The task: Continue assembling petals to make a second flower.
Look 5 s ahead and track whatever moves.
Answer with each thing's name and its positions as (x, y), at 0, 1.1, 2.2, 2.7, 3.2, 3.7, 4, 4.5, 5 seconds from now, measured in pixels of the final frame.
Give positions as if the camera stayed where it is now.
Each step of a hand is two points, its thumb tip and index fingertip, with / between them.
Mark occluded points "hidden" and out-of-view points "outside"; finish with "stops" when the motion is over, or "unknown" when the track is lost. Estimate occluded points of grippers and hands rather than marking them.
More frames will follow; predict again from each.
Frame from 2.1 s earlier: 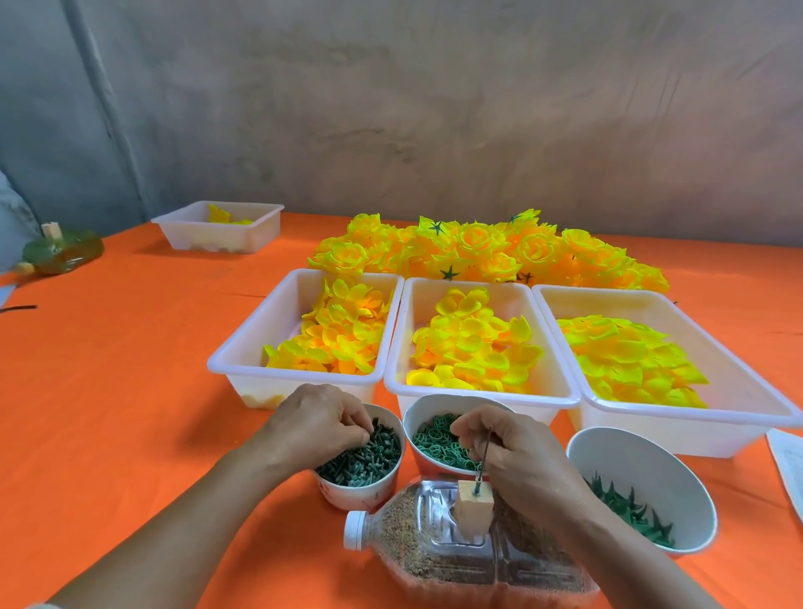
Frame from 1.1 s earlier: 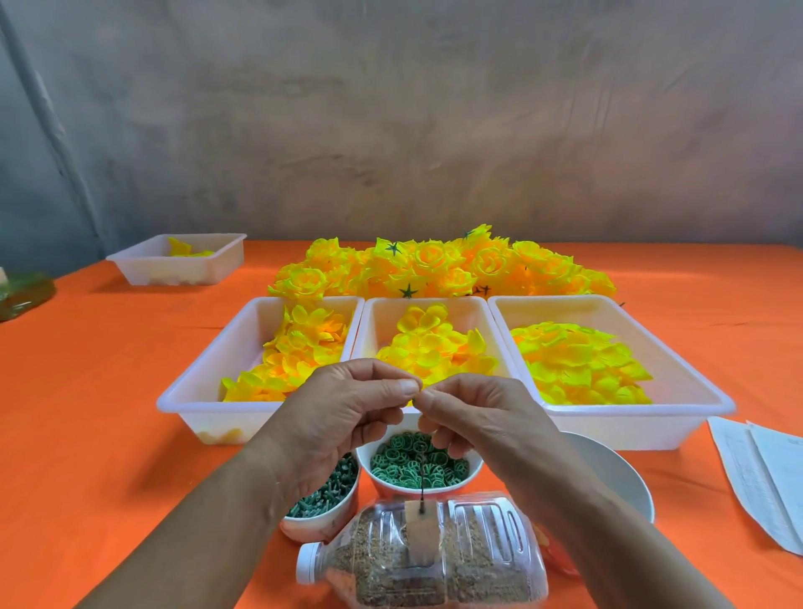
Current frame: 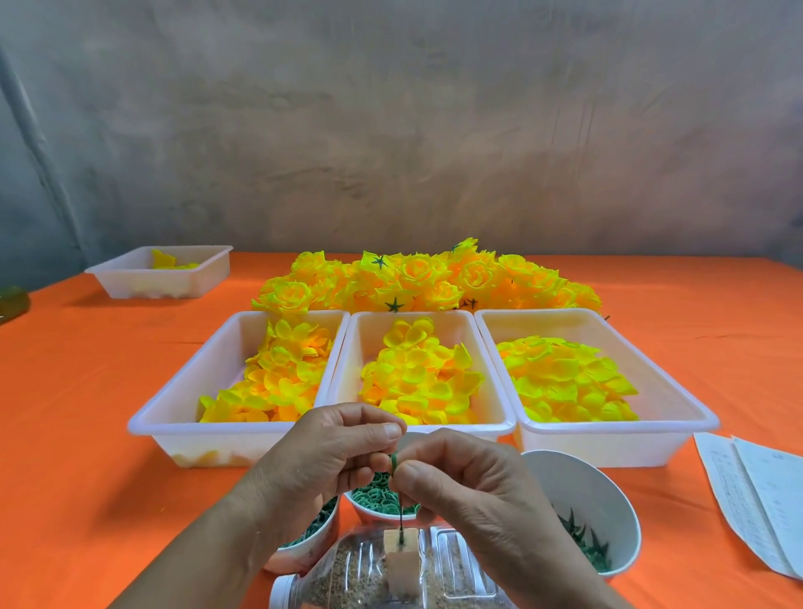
small green plastic stem peg: (394, 463) (400, 528) stops
small yellow four-lobed petal: hidden hidden hidden hidden hidden (309, 344) (370, 363) (399, 397) (397, 454)
left hand: (402, 435)/(408, 431) (410, 435)/(411, 435) (282, 383)/(290, 374) (268, 404)/(293, 382) (282, 380)/(286, 381) (294, 351)/(315, 343) (347, 365)/(368, 358) (400, 393)/(362, 375) (396, 435)/(400, 405)
right hand: (396, 477)/(387, 480) (399, 509)/(398, 513) (427, 388)/(421, 395) (423, 398)/(443, 412) (418, 387)/(443, 409) (421, 351)/(420, 361) (382, 350)/(379, 341) (392, 394)/(402, 353) (402, 438)/(404, 402)

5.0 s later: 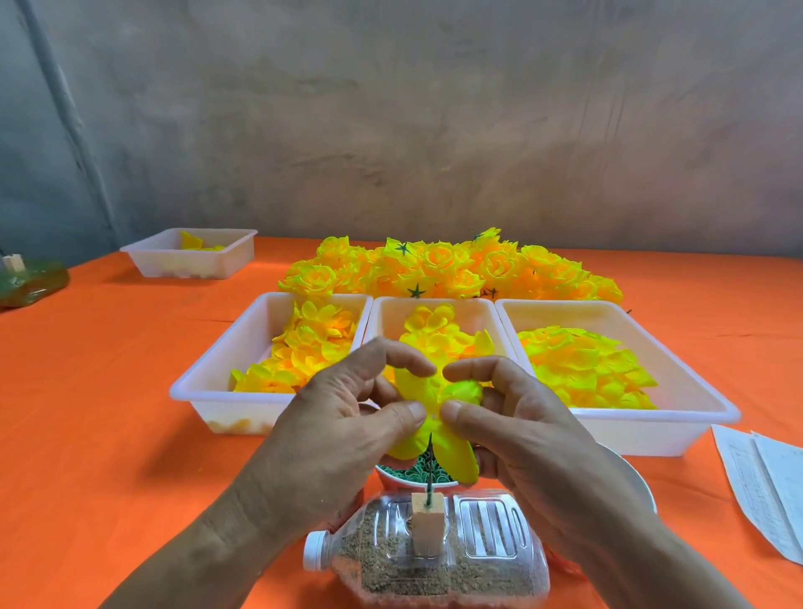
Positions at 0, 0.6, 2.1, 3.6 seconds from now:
small yellow four-lobed petal: (433, 418) (434, 441) (434, 445) (430, 464)
left hand: (433, 401)/(440, 371) (433, 420)/(438, 405) (438, 448)/(442, 412) (432, 461)/(435, 430)
right hand: (437, 405)/(438, 373) (433, 422)/(434, 391) (434, 430)/(438, 394) (433, 443)/(436, 409)

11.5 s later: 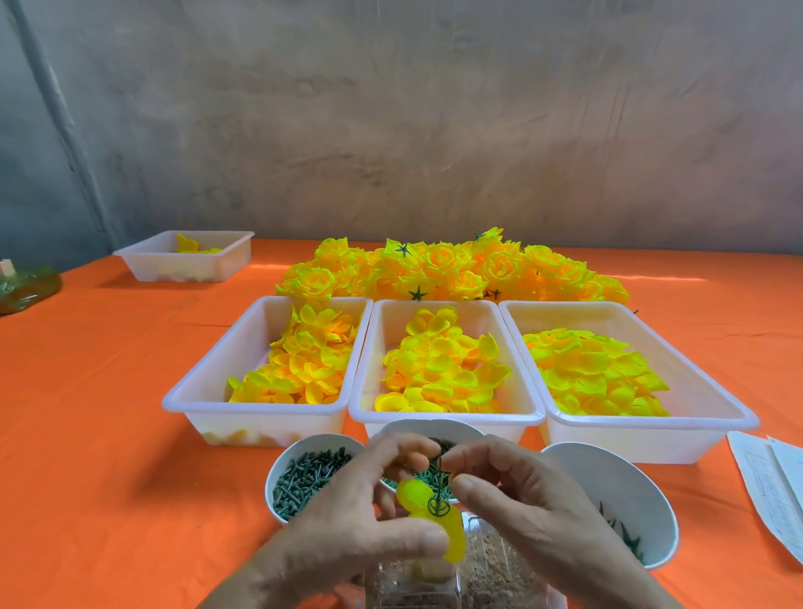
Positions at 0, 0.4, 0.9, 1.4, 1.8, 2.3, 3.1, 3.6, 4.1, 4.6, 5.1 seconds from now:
small yellow four-lobed petal: (433, 515) (433, 533) (440, 542) (435, 533) stops
yellow four-lobed petal: hidden hidden hidden hidden hidden hidden (493, 326) (449, 349) (447, 364) (436, 452) (441, 461)
left hand: (444, 549)/(453, 461) (446, 509)/(439, 497) (445, 524)/(435, 517) (418, 494)/(424, 479) (461, 518)/(449, 510) (402, 377)/(414, 376) (424, 386)/(421, 401) (412, 328)/(431, 342) (451, 347)/(451, 334) (430, 455)/(425, 412) (436, 452)/(431, 416)
right hand: (445, 483)/(436, 470) (442, 499)/(446, 506) (440, 507)/(450, 520) (455, 489)/(456, 503) (465, 502)/(458, 505) (500, 388)/(490, 391) (494, 304)/(494, 309) (473, 323)/(461, 322) (463, 352)/(463, 331) (440, 442)/(450, 400) (447, 445)/(455, 410)

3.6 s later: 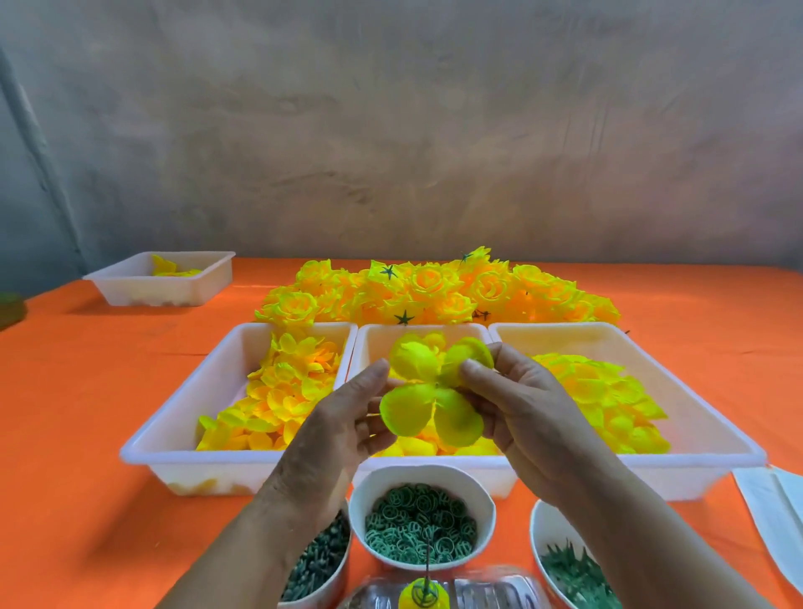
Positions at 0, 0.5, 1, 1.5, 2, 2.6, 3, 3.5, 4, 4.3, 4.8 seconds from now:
yellow four-lobed petal: (437, 388) (433, 408) (425, 506) (431, 514) (429, 547) (427, 560) (424, 568) (435, 578) stops
left hand: (394, 373)/(416, 385) (436, 408)/(437, 385) (413, 538)/(408, 478) (422, 523)/(417, 478) (429, 574)/(425, 514) (423, 591)/(428, 530) (412, 588)/(421, 540) (380, 467)/(370, 461) (407, 414)/(403, 406) (407, 425)/(404, 411) (399, 398)/(397, 398)
right hand: (461, 367)/(448, 362) (449, 419)/(449, 384) (425, 524)/(437, 463) (434, 518)/(443, 472) (435, 545)/(445, 494) (431, 564)/(441, 510) (434, 569)/(448, 514) (497, 505)/(499, 502) (455, 383)/(457, 380) (440, 378)/(411, 375) (452, 326)/(445, 330)

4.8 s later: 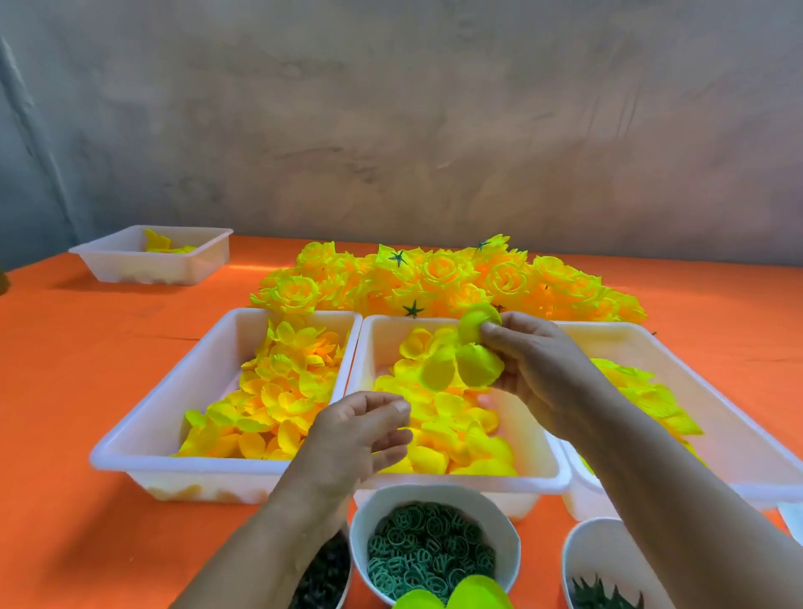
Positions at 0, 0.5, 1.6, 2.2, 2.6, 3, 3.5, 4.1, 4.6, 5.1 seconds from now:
yellow four-lobed petal: (464, 352) (469, 423) outside outside outside outside outside outside outside outside
left hand: (411, 409)/(407, 407) (473, 424)/(464, 373) outside/(419, 453) outside outside outside/(478, 599) outside outside outside/(423, 605) (417, 599)/(388, 544)
right hand: (475, 327)/(466, 331) (512, 390)/(474, 381) (477, 591)/(495, 594) (472, 598)/outside outside outside outside outside outside outside

